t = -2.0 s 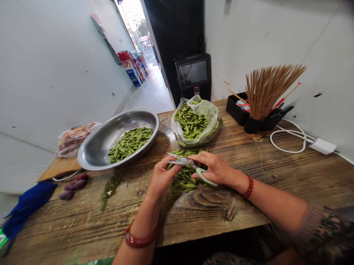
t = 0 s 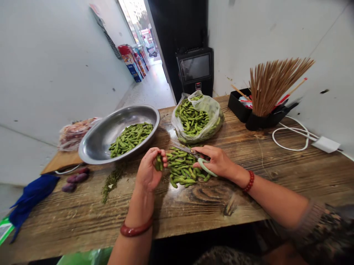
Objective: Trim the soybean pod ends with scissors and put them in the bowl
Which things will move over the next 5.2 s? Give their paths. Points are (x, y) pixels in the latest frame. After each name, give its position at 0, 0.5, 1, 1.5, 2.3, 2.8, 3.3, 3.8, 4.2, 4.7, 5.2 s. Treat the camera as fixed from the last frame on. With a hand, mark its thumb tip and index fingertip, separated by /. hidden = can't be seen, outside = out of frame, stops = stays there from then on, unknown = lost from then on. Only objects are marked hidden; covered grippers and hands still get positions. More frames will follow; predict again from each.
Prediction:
handful of green soybean pods: (159, 162) (170, 166) (164, 159) (168, 161) (163, 159) (166, 160) (167, 160) (167, 161) (163, 166) (171, 162) (165, 158)
left hand: (162, 151)/(161, 153) (176, 166)/(178, 164) (176, 159)/(174, 156) (180, 160)/(179, 159) (172, 155)/(169, 155) (176, 158)/(175, 156) (179, 160)/(175, 158) (178, 159)/(176, 158) (169, 154)/(169, 153) (179, 160)/(182, 159) (176, 157)/(174, 158)
right hand: (195, 167)/(192, 151) (195, 167)/(192, 151) (194, 170)/(190, 151) (193, 174)/(189, 154) (194, 167)/(191, 151) (194, 172)/(189, 154) (194, 174)/(189, 155) (194, 173)/(189, 155) (195, 169)/(191, 153) (195, 167)/(191, 152) (195, 165)/(192, 150)

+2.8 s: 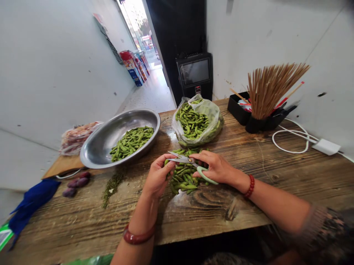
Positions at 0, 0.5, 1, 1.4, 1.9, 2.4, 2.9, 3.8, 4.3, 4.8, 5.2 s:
scissors with pale green handles: (193, 163) (193, 164) (194, 164) (195, 159) (194, 159) (197, 158) (194, 161) (194, 164) (195, 159) (193, 162) (196, 156)
handful of green soybean pods: (167, 163) (168, 164) (168, 165) (163, 170) (172, 166) (166, 162) (167, 163) (169, 164) (165, 169) (168, 169) (171, 168)
left hand: (177, 162)/(176, 159) (180, 164)/(176, 162) (179, 163)/(177, 162) (170, 157)/(170, 157) (180, 164)/(183, 162) (177, 161)/(175, 161) (179, 162)/(179, 160) (181, 164)/(181, 161) (173, 158)/(172, 156) (176, 161)/(175, 158) (177, 158)/(178, 157)
right hand: (195, 176)/(190, 157) (195, 178)/(190, 159) (195, 176)/(190, 159) (196, 172)/(191, 157) (196, 171)/(191, 156) (196, 168)/(193, 154) (196, 176)/(191, 156) (195, 177)/(190, 159) (195, 172)/(192, 156) (195, 175)/(190, 156) (195, 168)/(193, 152)

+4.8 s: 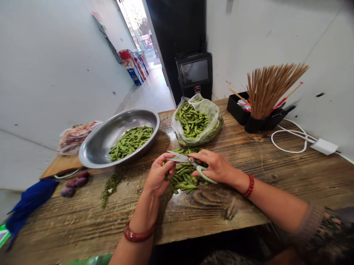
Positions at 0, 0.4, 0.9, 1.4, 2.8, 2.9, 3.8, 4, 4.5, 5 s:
scissors with pale green handles: (192, 161) (196, 155) (192, 160) (192, 160) (195, 157) (194, 156) (202, 147) stops
handful of green soybean pods: (167, 169) (170, 167) (169, 168) (174, 173) hidden hidden hidden hidden hidden hidden
loose pile of green soybean pods: (184, 174) (184, 174) (184, 174) (184, 174) (184, 174) (184, 174) (184, 174) (191, 177) (177, 176) (172, 177)
right hand: (194, 174)/(189, 156) (194, 168)/(192, 152) (193, 173)/(189, 155) (193, 174)/(189, 156) (194, 167)/(192, 153) (194, 167)/(191, 153) (198, 156)/(198, 143) (199, 154)/(199, 140) stops

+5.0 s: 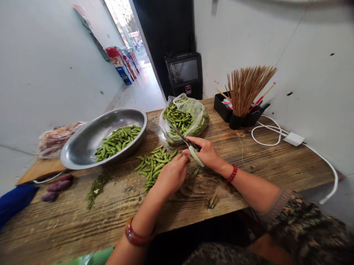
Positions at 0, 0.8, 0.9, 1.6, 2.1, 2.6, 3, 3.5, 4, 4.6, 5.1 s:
scissors with pale green handles: (189, 145) (187, 149) (186, 149) (182, 155) (180, 158) (180, 159) (180, 158) (183, 153) (180, 157) (180, 157) (185, 149)
handful of green soybean pods: hidden (169, 157) (169, 155) (163, 156) (159, 161) (159, 162) (158, 162) (159, 157) (159, 160) stops
left hand: (186, 165)/(191, 164) (173, 158)/(170, 159) (171, 158)/(171, 155) (164, 156)/(167, 152) (167, 158)/(170, 157) (169, 160)/(173, 159) (170, 159)/(172, 158) (164, 156)/(161, 155) (166, 157)/(167, 155) (169, 156)/(170, 159) (177, 162)/(182, 162)
right hand: (184, 152)/(184, 138) (183, 156)/(182, 144) (182, 157)/(182, 144) (181, 167)/(177, 151) (181, 173)/(175, 153) (181, 174)/(175, 155) (182, 173)/(176, 155) (181, 166)/(178, 148) (180, 171)/(175, 152) (181, 170)/(177, 153) (182, 159)/(181, 145)

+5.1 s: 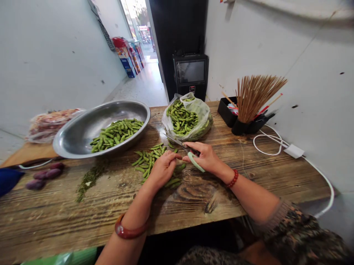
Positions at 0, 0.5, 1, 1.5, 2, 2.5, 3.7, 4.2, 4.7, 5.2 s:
scissors with pale green handles: (187, 149) (187, 148) (183, 154) (184, 152) (182, 156) (186, 151) (182, 156) (188, 150) stops
handful of green soybean pods: (162, 157) (163, 156) (161, 152) (166, 154) (160, 157) (163, 153) (160, 156) (151, 153) (163, 155) (158, 157)
left hand: (177, 161)/(182, 162) (174, 155)/(169, 156) (161, 149)/(157, 148) (172, 153)/(171, 153) (172, 154)/(174, 153) (164, 151)/(161, 151) (171, 155)/(170, 153) (150, 145)/(152, 148) (166, 156)/(171, 154) (168, 155)/(170, 153)
right hand: (184, 159)/(183, 145) (184, 158)/(183, 144) (181, 169)/(178, 148) (181, 165)/(180, 148) (181, 170)/(179, 153) (182, 162)/(182, 148) (181, 169)/(178, 153) (182, 160)/(182, 145) stops

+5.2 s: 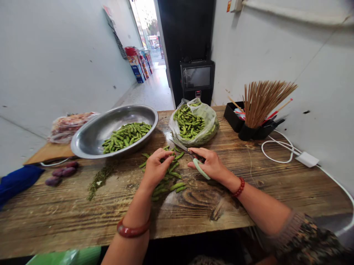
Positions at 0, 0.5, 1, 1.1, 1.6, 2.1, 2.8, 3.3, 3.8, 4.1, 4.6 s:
scissors with pale green handles: (192, 155) (189, 159) (188, 161) (188, 161) (191, 156) (189, 158) (191, 157) (191, 155) (194, 154) (190, 157) (188, 160)
handful of green soybean pods: (165, 159) (164, 160) (166, 160) (166, 159) (162, 161) (164, 157) (163, 159) (173, 172) (165, 159) (167, 156) (166, 160)
left hand: (175, 158)/(177, 156) (176, 158)/(177, 157) (178, 159)/(180, 159) (178, 159)/(179, 159) (168, 151)/(165, 154) (171, 153)/(168, 154) (166, 151)/(162, 153) (176, 174)/(181, 174) (176, 160)/(174, 156) (175, 156)/(174, 155) (179, 158)/(180, 157)
right hand: (188, 165)/(188, 151) (188, 175)/(184, 155) (187, 176)/(184, 158) (188, 176)/(184, 158) (187, 170)/(186, 153) (187, 173)/(185, 154) (188, 170)/(187, 154) (189, 166)/(188, 151) (189, 164)/(189, 149) (187, 172)/(185, 153) (186, 176)/(184, 155)

